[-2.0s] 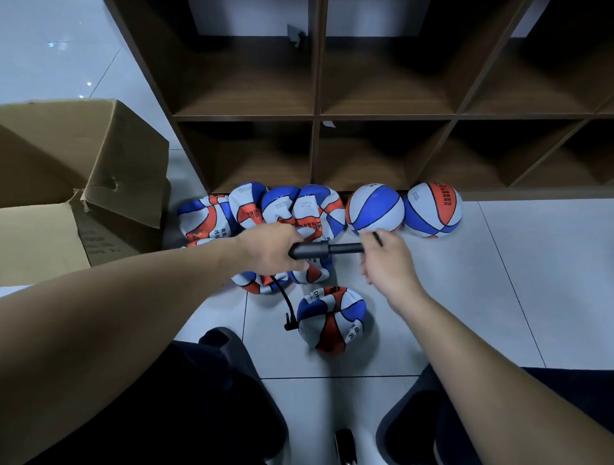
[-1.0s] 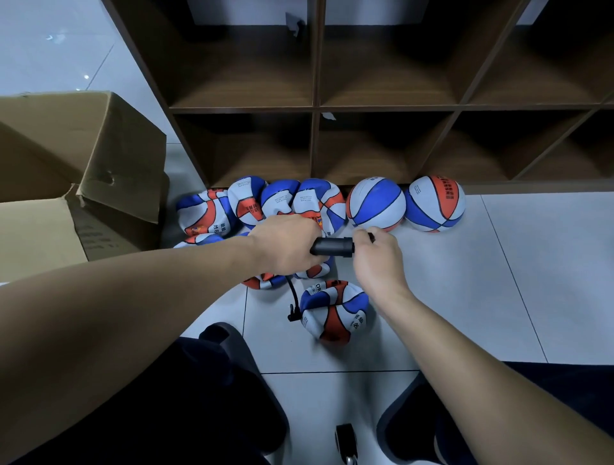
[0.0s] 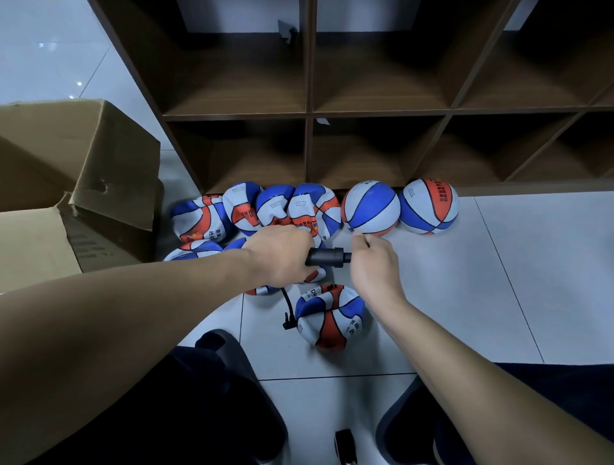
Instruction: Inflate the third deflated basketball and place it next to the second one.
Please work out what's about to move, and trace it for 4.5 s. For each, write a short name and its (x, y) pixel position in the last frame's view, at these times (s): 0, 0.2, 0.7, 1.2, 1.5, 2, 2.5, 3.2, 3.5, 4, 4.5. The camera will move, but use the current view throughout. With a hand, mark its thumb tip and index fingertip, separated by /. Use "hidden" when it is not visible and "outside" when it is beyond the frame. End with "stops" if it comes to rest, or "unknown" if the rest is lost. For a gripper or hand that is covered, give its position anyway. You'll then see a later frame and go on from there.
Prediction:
black hand pump: (323, 257) (323, 256) (312, 243) (326, 253) (325, 247) (318, 245) (328, 248) (313, 248) (324, 251) (319, 241) (319, 242)
left hand: (314, 263)/(297, 264) (315, 261)/(298, 263) (296, 252)/(281, 256) (309, 259)/(298, 260) (313, 252)/(299, 257) (300, 251)/(289, 256) (314, 256)/(302, 257) (297, 255)/(286, 259) (309, 258)/(299, 259) (305, 251)/(293, 254) (310, 249)/(295, 253)
right hand: (360, 235)/(360, 258) (354, 236)/(353, 256) (394, 231)/(406, 243) (358, 230)/(357, 253) (358, 221)/(367, 246) (386, 228)/(395, 242) (358, 227)/(360, 248) (377, 230)/(382, 252) (357, 225)/(360, 253) (386, 219)/(399, 237) (377, 224)/(386, 244)

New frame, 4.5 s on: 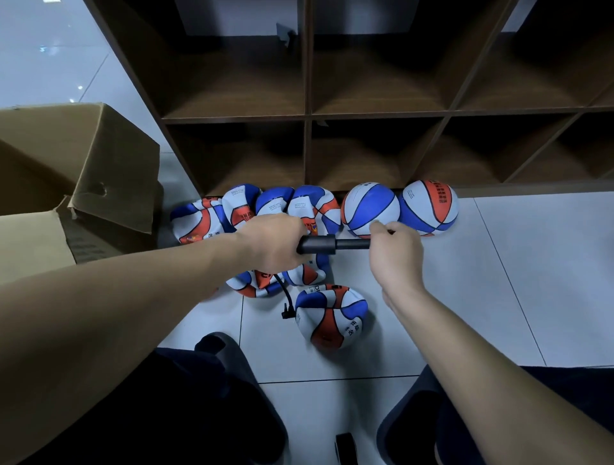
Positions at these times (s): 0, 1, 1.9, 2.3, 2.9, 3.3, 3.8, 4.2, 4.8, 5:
left hand: (309, 251)/(294, 255) (303, 249)/(290, 254) (299, 246)/(287, 250) (296, 247)/(289, 253) (312, 252)/(303, 258) (293, 246)/(282, 252) (306, 250)/(294, 255) (314, 254)/(304, 258) (302, 255)/(285, 258) (306, 254)/(290, 259)
right hand: (376, 226)/(385, 246) (396, 227)/(404, 240) (395, 222)/(406, 237) (390, 227)/(391, 246) (364, 229)/(362, 251) (395, 227)/(406, 239) (375, 225)/(379, 246) (361, 227)/(358, 250) (395, 224)/(407, 238) (377, 232)/(385, 250)

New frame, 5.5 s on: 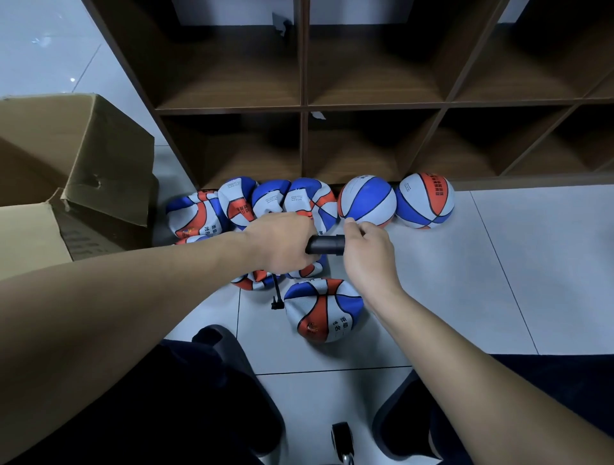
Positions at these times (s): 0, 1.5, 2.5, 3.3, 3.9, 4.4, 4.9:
black hand pump: (321, 244) (319, 234) (323, 244) (317, 235) (322, 241) (308, 238) (320, 246)
left hand: (314, 252)/(299, 255) (310, 245)/(294, 247) (308, 250)/(298, 254) (300, 241)/(289, 245) (311, 246)/(299, 249) (293, 243)/(280, 247) (309, 251)/(295, 255)
right hand: (353, 218)/(354, 245) (374, 217)/(386, 230) (357, 223)/(358, 244) (375, 224)/(380, 239) (350, 224)/(350, 241) (380, 234)/(390, 237) (353, 228)/(353, 246)

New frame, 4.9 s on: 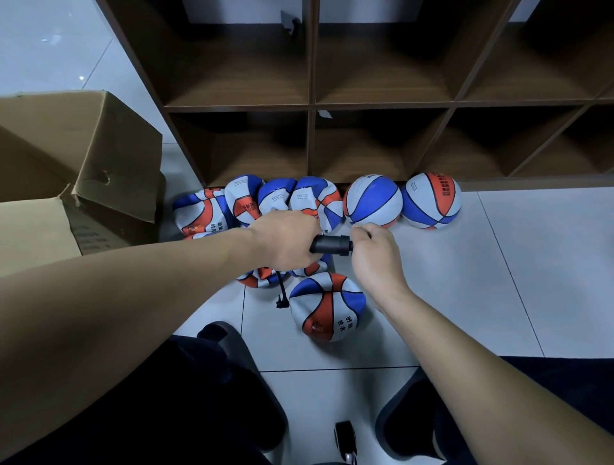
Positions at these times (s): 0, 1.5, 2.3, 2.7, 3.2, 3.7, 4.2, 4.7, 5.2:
black hand pump: (326, 244) (329, 245) (325, 236) (331, 238) (313, 238) (326, 238) (329, 243) (316, 238) (327, 237)
left hand: (315, 249)/(301, 253) (322, 252)/(306, 254) (314, 243)/(301, 247) (325, 245)/(310, 250) (297, 246)/(284, 248) (314, 243)/(304, 248) (324, 252)/(308, 253) (301, 250)/(289, 250) (317, 243)/(307, 248)
right hand: (359, 227)/(359, 245) (363, 227)/(362, 242) (380, 221)/(386, 234) (367, 217)/(363, 236) (397, 231)/(410, 233) (377, 224)/(381, 240) (364, 222)/(365, 241) (399, 214)/(406, 234) (376, 216)/(378, 236)

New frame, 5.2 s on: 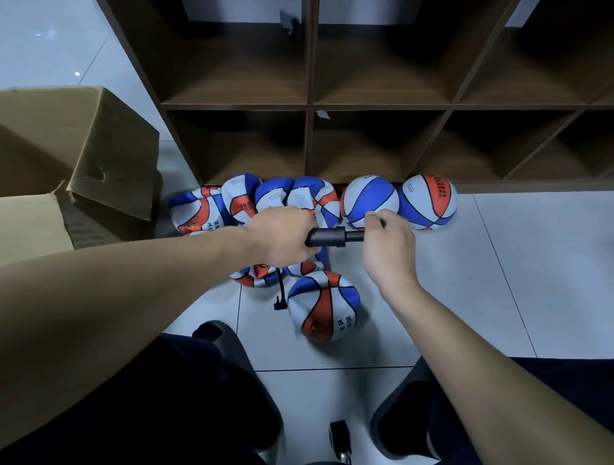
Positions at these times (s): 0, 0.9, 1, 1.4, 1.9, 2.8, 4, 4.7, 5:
black hand pump: (324, 237) (308, 237) (311, 236) (325, 244) (318, 242) (327, 244) (324, 241) (320, 239) (310, 238)
left hand: (314, 243)/(304, 248) (295, 247)/(282, 248) (298, 244)/(285, 248) (318, 249)/(303, 252) (308, 250)/(294, 250) (321, 252)/(305, 254) (315, 248)/(300, 251) (311, 250)/(298, 249) (298, 249)/(281, 251)
right hand: (373, 216)/(374, 236) (392, 225)/(397, 239) (387, 225)/(391, 240) (366, 227)/(366, 245) (372, 229)/(376, 245) (364, 226)/(363, 244) (372, 223)/(379, 240) (369, 221)/(379, 239) (394, 220)/(404, 234)

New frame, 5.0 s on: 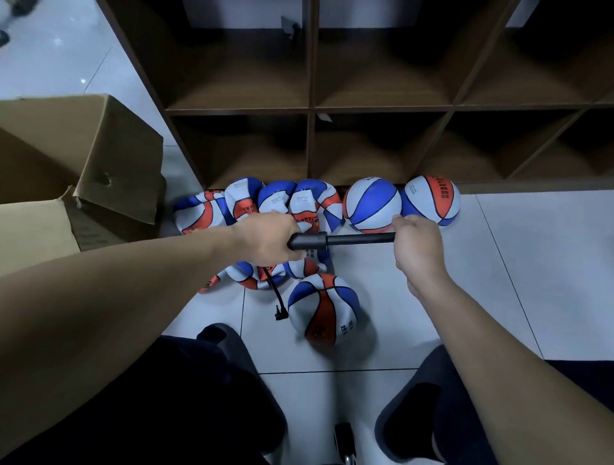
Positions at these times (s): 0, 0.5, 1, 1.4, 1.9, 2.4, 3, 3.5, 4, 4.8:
black hand pump: (313, 241) (328, 247) (322, 242) (312, 241) (329, 249) (320, 246) (318, 241) (331, 245) (312, 241) (329, 247)
left hand: (301, 252)/(284, 254) (323, 255)/(305, 258) (313, 251)/(297, 254) (300, 252)/(285, 256) (322, 257)/(308, 260) (313, 259)/(299, 259) (313, 249)/(301, 252) (330, 253)/(316, 254) (300, 252)/(290, 253) (327, 255)/(312, 256)
right hand: (396, 222)/(407, 236) (366, 227)/(369, 246) (374, 222)/(382, 241) (394, 223)/(404, 236) (365, 230)/(364, 245) (372, 230)/(383, 243) (378, 220)/(386, 238) (363, 222)/(361, 241) (397, 221)/(406, 241) (361, 225)/(358, 245)

